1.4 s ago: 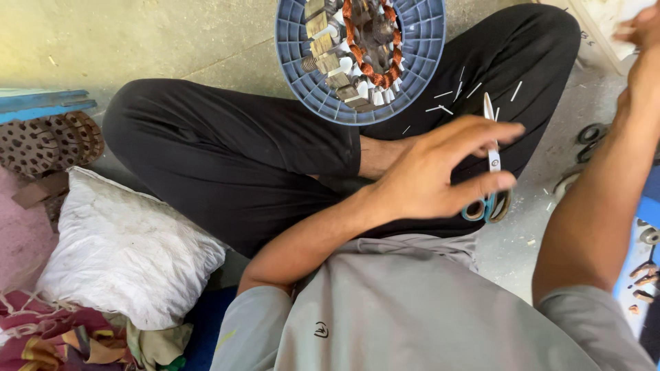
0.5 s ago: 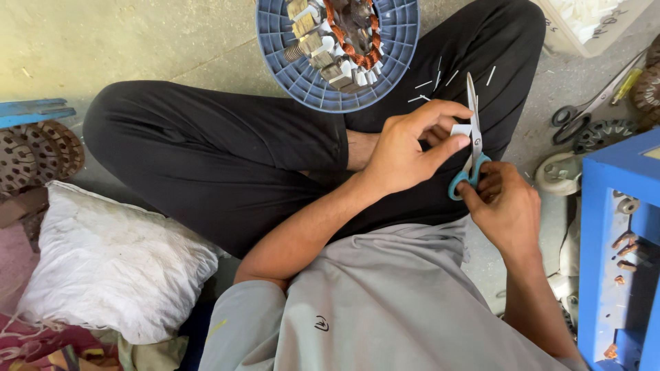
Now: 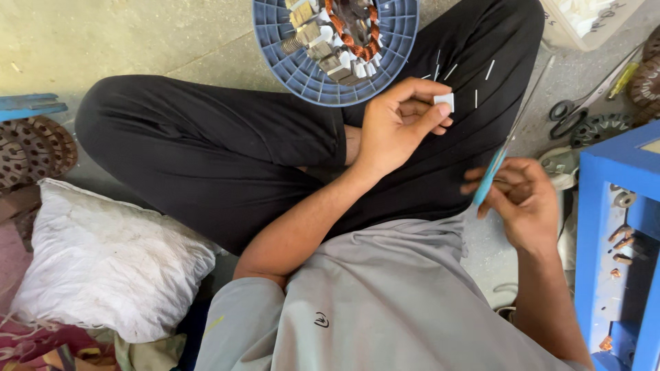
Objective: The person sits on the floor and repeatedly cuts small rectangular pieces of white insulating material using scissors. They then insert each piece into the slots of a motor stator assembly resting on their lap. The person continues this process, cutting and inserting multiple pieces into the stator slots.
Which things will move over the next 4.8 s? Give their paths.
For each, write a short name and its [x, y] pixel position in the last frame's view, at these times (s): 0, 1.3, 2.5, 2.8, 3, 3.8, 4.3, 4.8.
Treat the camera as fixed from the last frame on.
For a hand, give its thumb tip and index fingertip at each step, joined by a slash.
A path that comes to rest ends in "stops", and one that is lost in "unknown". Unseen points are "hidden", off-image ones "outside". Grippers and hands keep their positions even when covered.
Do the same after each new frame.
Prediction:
teal-handled scissors: [509, 137] [472, 157] [452, 164] [449, 163] [450, 163] [471, 155] [454, 156] [454, 156]
small white insulation piece: [443, 102] [436, 100] [434, 101] [433, 102] [434, 105] [435, 105] [462, 138] [478, 155]
left hand: [446, 109]/[449, 91] [439, 106]/[433, 90] [439, 107]/[439, 90] [439, 109]/[438, 92] [439, 110]/[439, 93] [442, 112]/[441, 94] [468, 147]/[465, 132] [470, 153]/[472, 146]
right hand: [484, 188]/[493, 165] [454, 204]/[457, 193] [443, 211]/[446, 195] [438, 208]/[443, 193] [439, 209]/[444, 194] [457, 196]/[473, 183] [478, 162]/[490, 154] [488, 159]/[496, 158]

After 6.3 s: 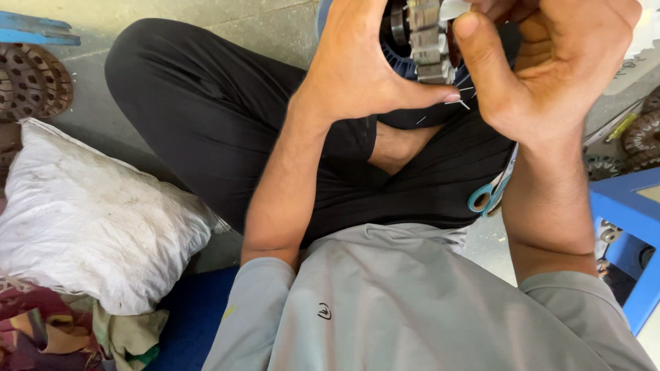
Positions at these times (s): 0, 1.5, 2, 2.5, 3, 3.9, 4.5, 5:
small white insulation piece: [454, 10] [475, 115] [425, 124] [457, 127] [501, 131] [520, 135] [516, 126] [464, 24]
right hand: [487, 27]/[488, 21] [518, 78]/[524, 50] [428, 128]/[434, 111] [422, 124]/[428, 104] [514, 127]/[541, 118] [519, 142]/[529, 136] [511, 120]/[533, 110] [495, 46]/[498, 31]

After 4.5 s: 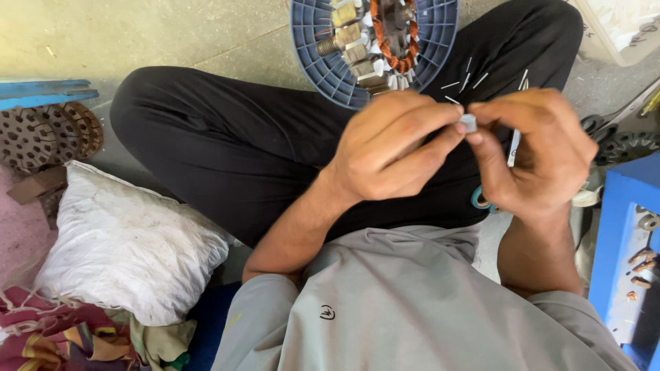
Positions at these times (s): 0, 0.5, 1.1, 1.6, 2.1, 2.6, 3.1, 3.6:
small white insulation piece: [468, 123] [390, 34] [361, 39] [365, 38] [368, 38] [367, 39] [369, 38] hidden
left hand: [458, 131]/[456, 127] [413, 105]/outside [403, 89]/outside [411, 97]/outside [413, 100]/outside [416, 99]/outside [413, 98]/outside [417, 100]/outside
right hand: [471, 116]/[487, 105] [426, 50]/[419, 38] [409, 52]/[389, 41] [405, 65]/[387, 56] [407, 57]/[396, 48] [403, 49]/[398, 42] [395, 55]/[393, 49] [383, 40]/[384, 34]

